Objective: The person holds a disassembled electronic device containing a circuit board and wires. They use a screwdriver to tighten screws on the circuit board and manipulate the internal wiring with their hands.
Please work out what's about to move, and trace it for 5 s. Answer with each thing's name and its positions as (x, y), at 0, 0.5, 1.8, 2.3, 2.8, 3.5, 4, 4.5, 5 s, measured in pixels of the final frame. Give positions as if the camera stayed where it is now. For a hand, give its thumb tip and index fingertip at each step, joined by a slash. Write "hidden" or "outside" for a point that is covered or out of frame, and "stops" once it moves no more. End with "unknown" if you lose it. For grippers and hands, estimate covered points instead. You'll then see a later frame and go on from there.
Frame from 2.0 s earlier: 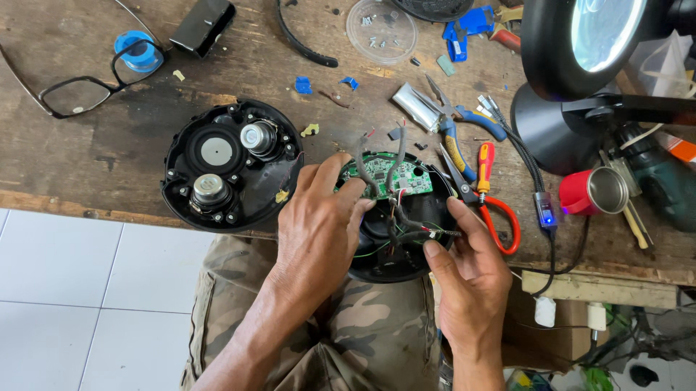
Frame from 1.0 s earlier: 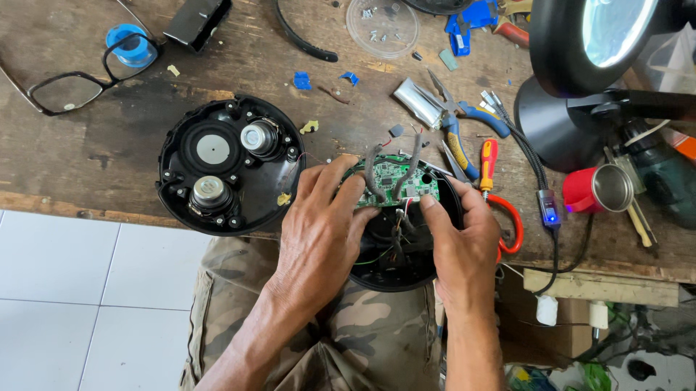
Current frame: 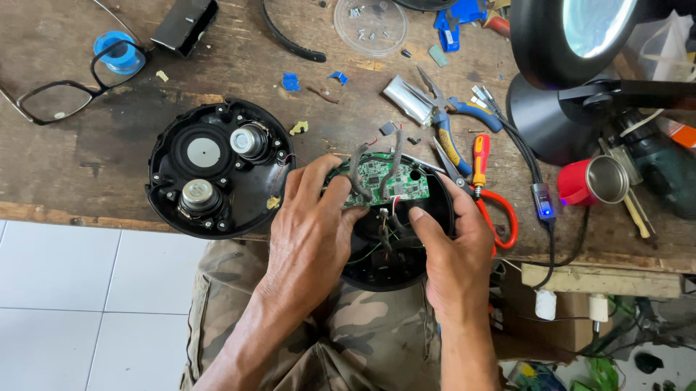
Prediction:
round black device housing with wires: (389, 230) (393, 223) (376, 210) (377, 211) (386, 217) (389, 227) (385, 227) (358, 212) (323, 152)
green circuit board: (387, 181) (387, 176) (405, 174) (405, 171) (407, 165) (411, 166) (406, 173) (372, 171) (335, 129)
round black speaker half with drivers: (221, 168) (221, 168) (221, 168) (221, 168) (221, 168) (221, 168) (221, 168) (221, 168) (170, 115)
left hand: (360, 208)/(349, 190) (363, 203)/(348, 197) (387, 186)/(391, 194) (386, 181)/(388, 190) (387, 174)/(382, 185) (410, 173)/(395, 180) (399, 191)/(412, 171) (330, 261)/(359, 247) (265, 169)/(295, 152)
right hand: (417, 210)/(431, 173) (414, 264)/(442, 186) (396, 241)/(424, 181) (398, 238)/(417, 178) (396, 238)/(406, 180) (430, 182)/(421, 163) (409, 185)/(411, 173) (420, 187)/(423, 174) (374, 176)/(361, 166)

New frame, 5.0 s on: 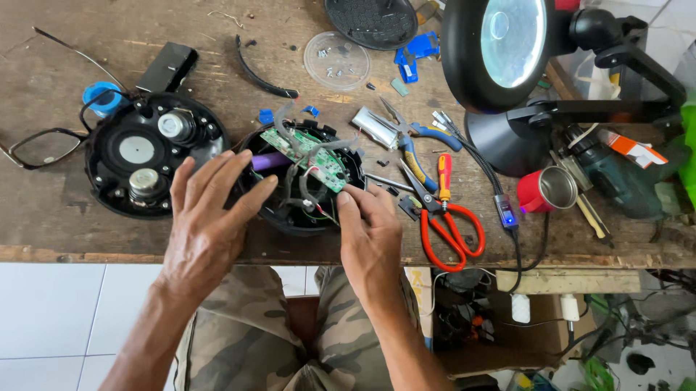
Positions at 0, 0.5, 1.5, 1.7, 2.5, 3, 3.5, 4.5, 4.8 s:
green circuit board: (308, 157) (314, 153) (314, 153) (314, 153) (314, 153) (314, 153) (314, 153) (314, 142) (314, 142)
red and yellow screwdriver: (445, 177) (446, 164) (446, 194) (408, 241) (411, 249) (392, 248) (398, 243) (387, 173) (384, 175)
left hand: (244, 198)/(271, 181) (222, 207)/(257, 174) (359, 273)/(364, 243) (368, 250)/(378, 226) (346, 256)/(350, 254) (344, 258)/(349, 256) (351, 257)/(354, 245) (332, 187)/(341, 195) (333, 188)/(341, 198)
right hand: (345, 198)/(333, 190) (438, 174)/(454, 155) (423, 189)/(420, 171) (387, 228)/(383, 225) (416, 237)/(406, 230) (395, 244)/(405, 231) (401, 238)/(408, 229) (383, 171)/(392, 151) (380, 172)/(390, 153)

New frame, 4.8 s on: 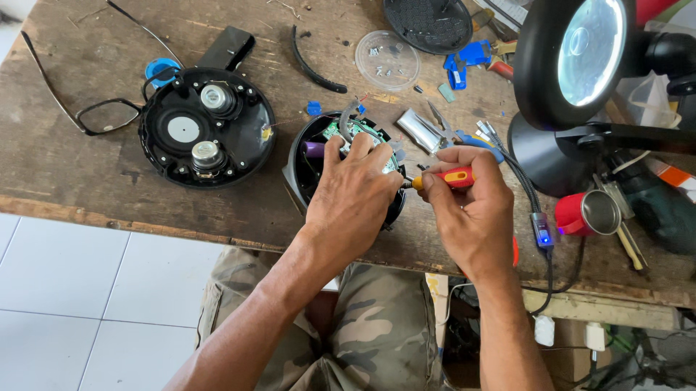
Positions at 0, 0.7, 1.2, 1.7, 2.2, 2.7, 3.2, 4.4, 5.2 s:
red and yellow screwdriver: (444, 179) (438, 176) (441, 179) (437, 176) (430, 172) (430, 171) (434, 172) (447, 184) (406, 200)
left hand: (375, 187)/(381, 197) (374, 192)/(382, 199) (383, 184)/(381, 200) (381, 187)/(381, 203) (376, 188)/(379, 202) (380, 187)/(384, 201) (373, 186)/(382, 197) (363, 187)/(362, 159) (402, 175)/(371, 145)
right hand: (428, 176)/(441, 158) (418, 169)/(427, 164) (413, 163)/(422, 168) (421, 177)/(430, 160) (422, 182)/(425, 154) (420, 183)/(420, 154) (399, 168)/(418, 155) (438, 177)/(454, 173) (385, 206)/(400, 177)

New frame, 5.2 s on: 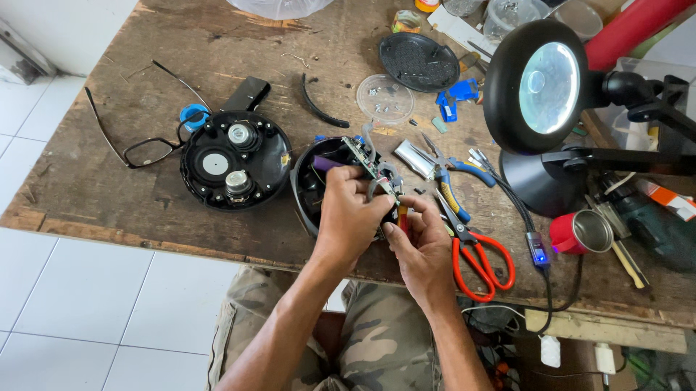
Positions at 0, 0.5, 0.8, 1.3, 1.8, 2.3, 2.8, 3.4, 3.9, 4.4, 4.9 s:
green circuit board: (370, 166) (363, 178) (366, 182) stops
red and yellow screwdriver: (403, 220) (397, 234) (427, 235) (430, 235) (456, 225) (448, 230) (440, 219) (438, 213) (438, 212) (441, 210) (443, 205)
left hand: (397, 197)/(370, 171) (377, 225)/(362, 191) (381, 232)/(362, 217) (389, 225)/(373, 226) (390, 232)/(379, 237) (388, 232)/(386, 226) (384, 235)/(384, 230) (384, 234)/(386, 231) (386, 234)/(386, 231) (384, 233)/(385, 229) (381, 230)/(383, 228)
right hand: (385, 226)/(397, 199) (387, 243)/(401, 209) (415, 237)/(423, 219) (421, 244)/(428, 223) (445, 226)/(455, 219) (441, 219)/(446, 223) (431, 214)/(437, 205) (432, 215)/(445, 193) (423, 206)/(426, 194) (427, 199)/(427, 193) (431, 213)/(439, 186)

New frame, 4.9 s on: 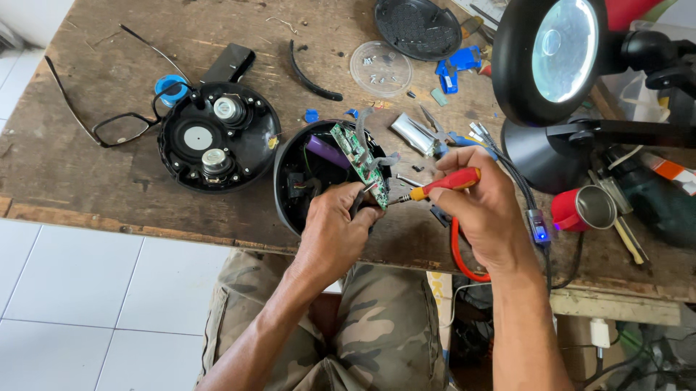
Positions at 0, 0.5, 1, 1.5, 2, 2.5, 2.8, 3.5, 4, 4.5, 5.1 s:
green circuit board: (361, 163) (366, 166) (366, 162) (361, 163) (344, 161) (339, 155) (338, 155) (334, 151) (333, 149) (339, 150) (339, 153)
red and yellow screwdriver: (445, 184) (467, 190) (420, 202) (403, 188) stops
left hand: (376, 211)/(378, 209) (379, 208)/(383, 205) (380, 199)/(384, 200) (373, 201)/(374, 202) (371, 204)/(349, 205) (334, 199)/(343, 185) (360, 253)/(384, 240) (343, 217)/(350, 212) (342, 230)/(357, 218) (320, 228)/(346, 217) (343, 210)/(352, 211)
right hand: (430, 192)/(438, 163) (457, 183)/(462, 175) (406, 211)/(410, 191) (395, 196)/(391, 187) (393, 177)/(386, 165) (388, 185)/(381, 175) (398, 208)/(399, 194) (367, 219)/(371, 202) (350, 217)/(333, 205) (361, 224)/(354, 213) (371, 211)/(365, 197)

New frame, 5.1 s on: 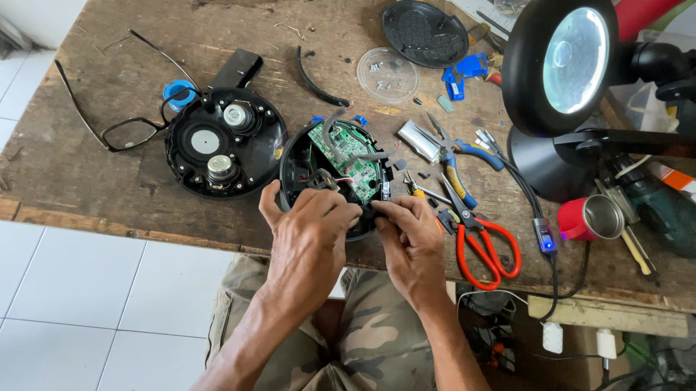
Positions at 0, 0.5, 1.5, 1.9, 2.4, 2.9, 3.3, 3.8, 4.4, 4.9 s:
left hand: (351, 216)/(360, 218) (344, 220)/(358, 221) (342, 233)/(358, 221) (346, 231)/(357, 224) (346, 232)/(358, 224) (343, 232)/(356, 224) (349, 232)/(358, 227) (345, 235)/(356, 225) (342, 242)/(355, 226) (350, 227)/(361, 225)
right hand: (379, 217)/(373, 203) (380, 219)/(374, 204) (363, 223)/(367, 232) (365, 224)/(365, 230) (364, 226)/(364, 236) (388, 214)/(382, 218) (401, 214)/(393, 210) (373, 229)/(361, 223) (366, 232)/(354, 223) (370, 227)/(373, 212)

